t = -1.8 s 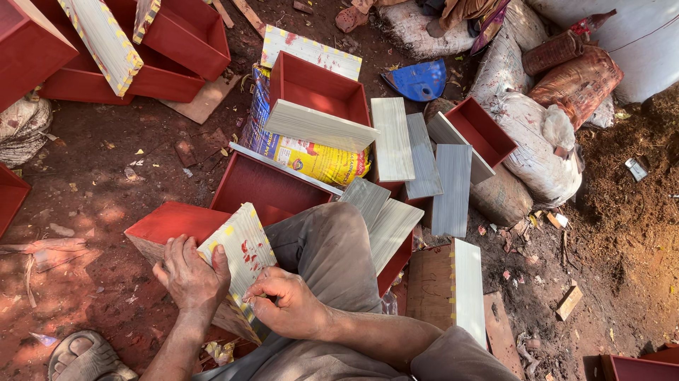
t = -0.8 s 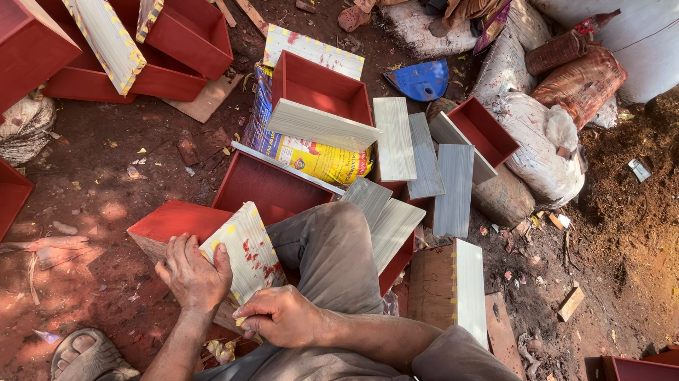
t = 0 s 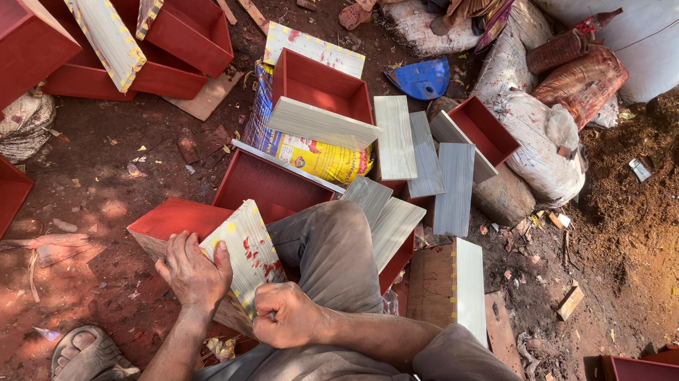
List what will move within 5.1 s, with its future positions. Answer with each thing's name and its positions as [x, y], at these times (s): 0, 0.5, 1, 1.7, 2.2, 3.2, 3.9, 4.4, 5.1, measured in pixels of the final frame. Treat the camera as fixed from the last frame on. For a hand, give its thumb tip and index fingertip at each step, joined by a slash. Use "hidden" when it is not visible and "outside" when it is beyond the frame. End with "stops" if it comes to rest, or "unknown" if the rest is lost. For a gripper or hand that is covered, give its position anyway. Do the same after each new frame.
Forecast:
red drawer with pale wood-grain front: [214, 257] [224, 230] [227, 232] [227, 232] [225, 231] [225, 231] [225, 232] [221, 231] [220, 235]
clear plastic film with yellow tape: [248, 259] [257, 241] [260, 258] [263, 256] [260, 257] [262, 259] [267, 261] stops
left hand: [219, 246]/[194, 237] [242, 217]/[212, 209] [253, 228]/[219, 211] [257, 234]/[223, 215] [256, 236]/[222, 216] [259, 232]/[223, 215] [259, 236]/[223, 215] stops
right hand: [262, 321]/[280, 321] [274, 259]/[274, 253] [247, 222]/[241, 212] [247, 225]/[244, 221] [245, 228]/[244, 223] [253, 225]/[249, 210] [250, 227]/[254, 226] stops

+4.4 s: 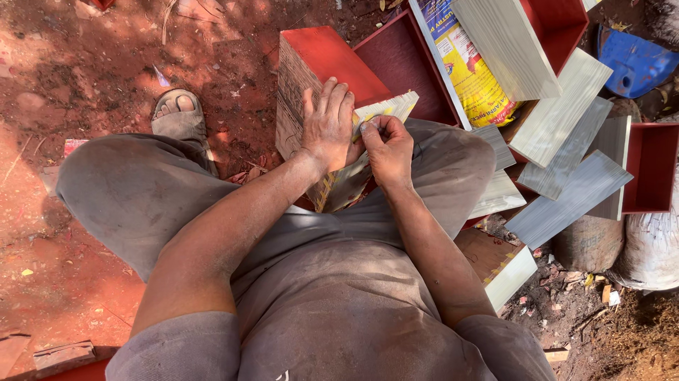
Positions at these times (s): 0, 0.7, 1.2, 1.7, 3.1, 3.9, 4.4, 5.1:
left hand: [358, 142]/[347, 94] [360, 140]/[348, 99] [366, 141]/[351, 96] [375, 145]/[359, 102] [373, 145]/[357, 99] [370, 142]/[351, 95] [368, 139]/[348, 93] [364, 135]/[340, 88]
right hand: [365, 125]/[368, 126] [366, 129]/[368, 128] [371, 129]/[371, 130] [386, 132]/[384, 133] [380, 129]/[378, 132] [383, 137]/[381, 138] [375, 121]/[375, 124] [372, 110]/[373, 118]

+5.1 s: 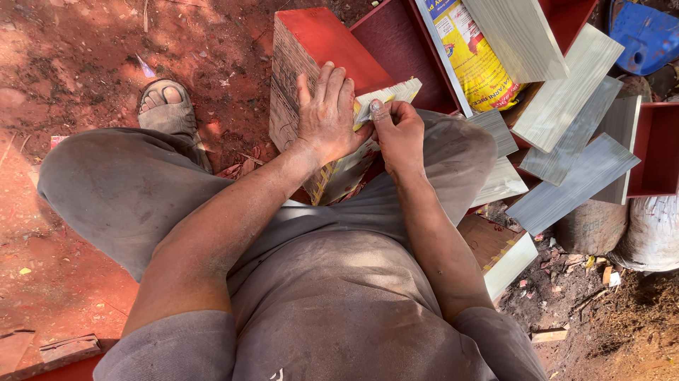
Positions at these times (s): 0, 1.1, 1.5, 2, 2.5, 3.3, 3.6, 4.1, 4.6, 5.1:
left hand: [369, 129]/[345, 79] [367, 130]/[346, 79] [368, 133]/[346, 80] [365, 136]/[349, 84] [365, 136]/[347, 85] [362, 130]/[343, 82] [362, 131]/[342, 82] [359, 130]/[338, 82] [357, 130]/[342, 84] [353, 128]/[340, 85]
right hand: [379, 103]/[379, 111] [387, 116]/[386, 119] [388, 101]/[390, 104] [395, 109]/[393, 113] [396, 114]/[393, 116] [401, 112]/[398, 114] [402, 98]/[399, 103] [395, 97]/[394, 102] [401, 97]/[398, 103] [401, 98]/[396, 106]

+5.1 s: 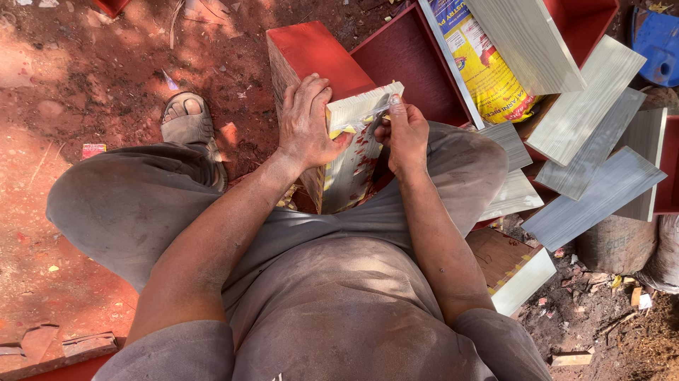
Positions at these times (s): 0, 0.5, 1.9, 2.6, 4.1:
red drawer with pale wood-grain front: [327, 111] [329, 124] [306, 112] [300, 105] [292, 103]
clear plastic film with yellow tape: [355, 151] [354, 161] [334, 153] [332, 142] [330, 148]
left hand: [346, 135]/[330, 93] [331, 121]/[314, 94] [312, 84]/[297, 86] [299, 72]/[284, 76] [309, 73]/[284, 81]
right hand: [394, 104]/[390, 112] [360, 109]/[357, 117] [329, 93]/[326, 108] [376, 138]/[364, 142] [321, 144]/[318, 150]

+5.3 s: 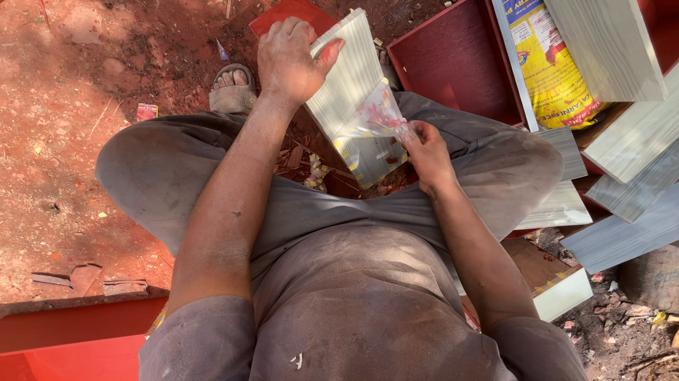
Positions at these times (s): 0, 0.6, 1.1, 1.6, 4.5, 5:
clear plastic film with yellow tape: [375, 132] [357, 133] [381, 150] [407, 171] [417, 131] [453, 143]
left hand: [338, 45]/[310, 39] [349, 51]/[297, 9] [344, 44]/[290, 2] [317, 25]/outside unknown
right hand: [402, 127]/[410, 122] [368, 132]/[362, 135] [403, 171]/[399, 180] [449, 210]/[455, 218] [414, 176]/[416, 175] [471, 137]/[466, 134]

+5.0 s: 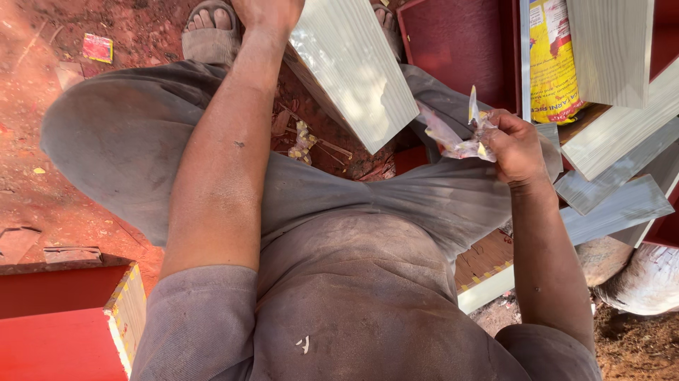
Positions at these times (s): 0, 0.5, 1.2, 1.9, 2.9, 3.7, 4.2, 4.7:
red drawer with pale wood-grain front: hidden [354, 63] [362, 66] [371, 54] [373, 56] [370, 52] [372, 50] [367, 59]
clear plastic film with yellow tape: [463, 135] [446, 151] [377, 139] [383, 106] [380, 110] [380, 105] [374, 105] [391, 111]
right hand: [481, 132]/[477, 128] [461, 142]/[467, 126] [374, 107]/[372, 111] [383, 79]/[377, 77] [385, 77]/[379, 82] [389, 70]/[387, 69] [390, 63]/[388, 66] [410, 81]/[405, 79]

